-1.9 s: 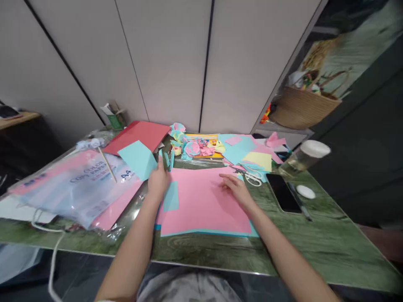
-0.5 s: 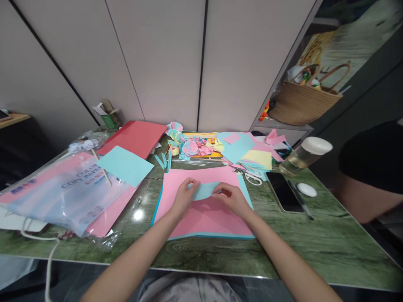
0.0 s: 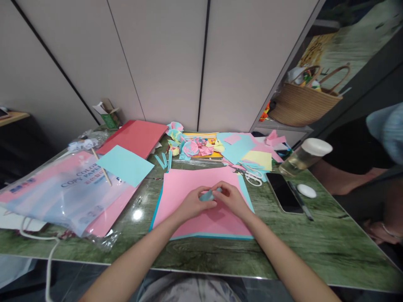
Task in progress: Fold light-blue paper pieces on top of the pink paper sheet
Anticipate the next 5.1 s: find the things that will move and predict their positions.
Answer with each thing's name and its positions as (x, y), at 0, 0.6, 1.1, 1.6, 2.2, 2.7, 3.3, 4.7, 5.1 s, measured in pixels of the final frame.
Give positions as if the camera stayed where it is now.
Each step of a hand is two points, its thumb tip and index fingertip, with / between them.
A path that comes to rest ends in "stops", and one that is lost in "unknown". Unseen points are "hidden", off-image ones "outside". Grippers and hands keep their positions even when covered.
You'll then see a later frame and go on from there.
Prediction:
left hand: (216, 202)/(215, 191) (214, 195)/(217, 197) (213, 194)/(217, 200) (213, 193)/(217, 198) (212, 192)/(217, 199) (211, 195)/(210, 188) (211, 195)/(211, 190) (214, 196)/(215, 198) (213, 197)/(214, 198)
right hand: (215, 192)/(213, 192) (215, 189)/(216, 192) (214, 190)/(217, 194) (217, 187)/(219, 193) (217, 187)/(219, 194) (215, 188)/(217, 194) (215, 189)/(218, 195) (222, 185)/(221, 189) (221, 185)/(221, 189)

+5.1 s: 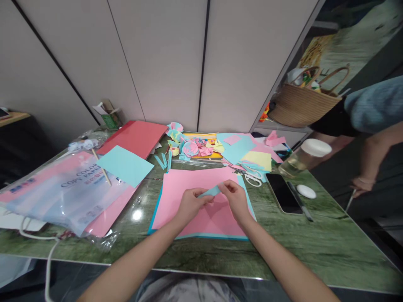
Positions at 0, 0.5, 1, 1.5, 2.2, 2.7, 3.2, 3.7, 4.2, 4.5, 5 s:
small light-blue paper piece: (211, 192) (211, 192) (212, 191) (212, 188) (214, 186) (215, 186) (216, 185) (218, 186) (219, 190) (219, 193) (218, 197)
left hand: (212, 197)/(213, 198) (212, 195)/(212, 186) (214, 195)/(214, 187) (211, 192)/(211, 184) (211, 192)/(210, 186) (210, 191)/(210, 185) (210, 191)/(211, 186) (211, 193)/(210, 195) (213, 197)/(211, 191) (216, 202)/(221, 198) (219, 207)/(223, 191)
right hand: (220, 186)/(221, 190) (222, 186)/(222, 190) (223, 185)/(222, 189) (213, 190)/(214, 193) (226, 181)/(227, 189) (228, 181)/(229, 189) (227, 181)/(227, 188) (229, 182)/(229, 188) (231, 182)/(231, 189) (227, 183)/(228, 189) (226, 184)/(227, 189)

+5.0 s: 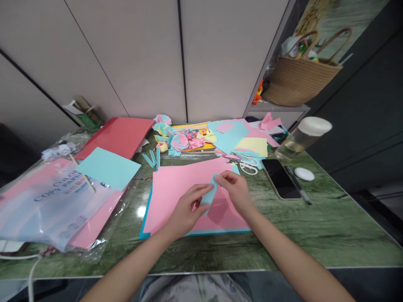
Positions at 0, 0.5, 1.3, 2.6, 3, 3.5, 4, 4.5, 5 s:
small light-blue paper piece: (209, 194) (206, 190) (210, 193) (206, 189) (206, 187) (206, 187) (201, 188) (200, 185) (199, 182)
left hand: (210, 205)/(214, 186) (209, 203)/(208, 181) (212, 208)/(213, 185) (211, 205)/(208, 181) (210, 203)/(206, 179) (208, 201)/(206, 181) (201, 193)/(201, 180) (200, 196)/(200, 177) (199, 193)/(198, 174)
right hand: (217, 178)/(218, 184) (212, 183)/(213, 189) (219, 178)/(221, 185) (209, 184)/(213, 193) (207, 187)/(214, 194) (207, 187)/(214, 194) (204, 190)/(210, 198) stops

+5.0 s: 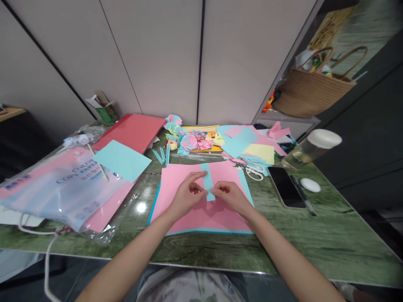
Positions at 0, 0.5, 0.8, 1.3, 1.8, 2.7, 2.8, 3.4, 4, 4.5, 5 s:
small light-blue paper piece: (208, 181) (207, 181) (205, 179) (201, 188) (202, 194) (204, 203) (204, 203) (208, 202) (211, 205) (210, 196) (208, 186)
left hand: (207, 191)/(207, 173) (205, 192)/(206, 172) (204, 190)/(204, 171) (203, 183)/(202, 177) (205, 187)/(200, 172) (200, 186)/(201, 177) (201, 186)/(202, 178) (201, 182)/(205, 179) (207, 195)/(208, 199) (204, 188)/(203, 193) (200, 181)/(200, 185)
right hand: (213, 190)/(217, 197) (213, 192)/(216, 198) (212, 191)/(216, 198) (209, 197)/(210, 200) (207, 193)/(208, 197) (206, 200)/(210, 204) (207, 200)/(210, 203) (211, 200)/(215, 202) (210, 199)/(212, 203) (221, 196)/(223, 199) (221, 182)/(217, 183)

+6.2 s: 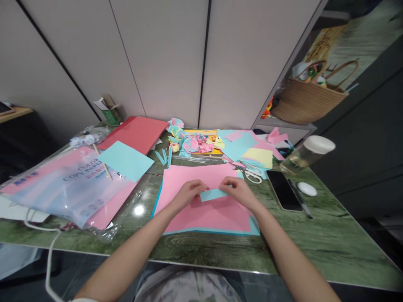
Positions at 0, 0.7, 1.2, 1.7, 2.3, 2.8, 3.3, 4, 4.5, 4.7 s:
small light-blue paper piece: (213, 194) (207, 189) (207, 190) (205, 191) (206, 200) (209, 197) (205, 196) (204, 201) (202, 203) (202, 204)
left hand: (207, 187)/(209, 190) (205, 187)/(203, 190) (206, 187)/(204, 190) (204, 188)/(203, 191) (208, 198)/(208, 199) (215, 202)/(208, 207) (214, 200)/(211, 195) (211, 194)/(210, 198) stops
right hand: (220, 186)/(221, 190) (224, 181)/(216, 175) (224, 183)/(217, 177) (224, 189)/(220, 190) (217, 198)/(214, 188) (212, 197)/(209, 184) (213, 192)/(212, 192) stops

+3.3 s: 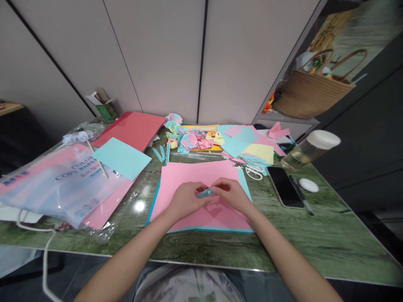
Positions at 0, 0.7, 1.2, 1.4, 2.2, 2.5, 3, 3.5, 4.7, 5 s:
small light-blue paper piece: (205, 194) (203, 199) stops
left hand: (213, 199)/(211, 193) (210, 192)/(209, 196) (210, 192)/(210, 196) (211, 193)/(209, 196) (210, 194)/(209, 197) (210, 193)/(208, 195) (210, 192)/(208, 188) (209, 189)/(207, 190) stops

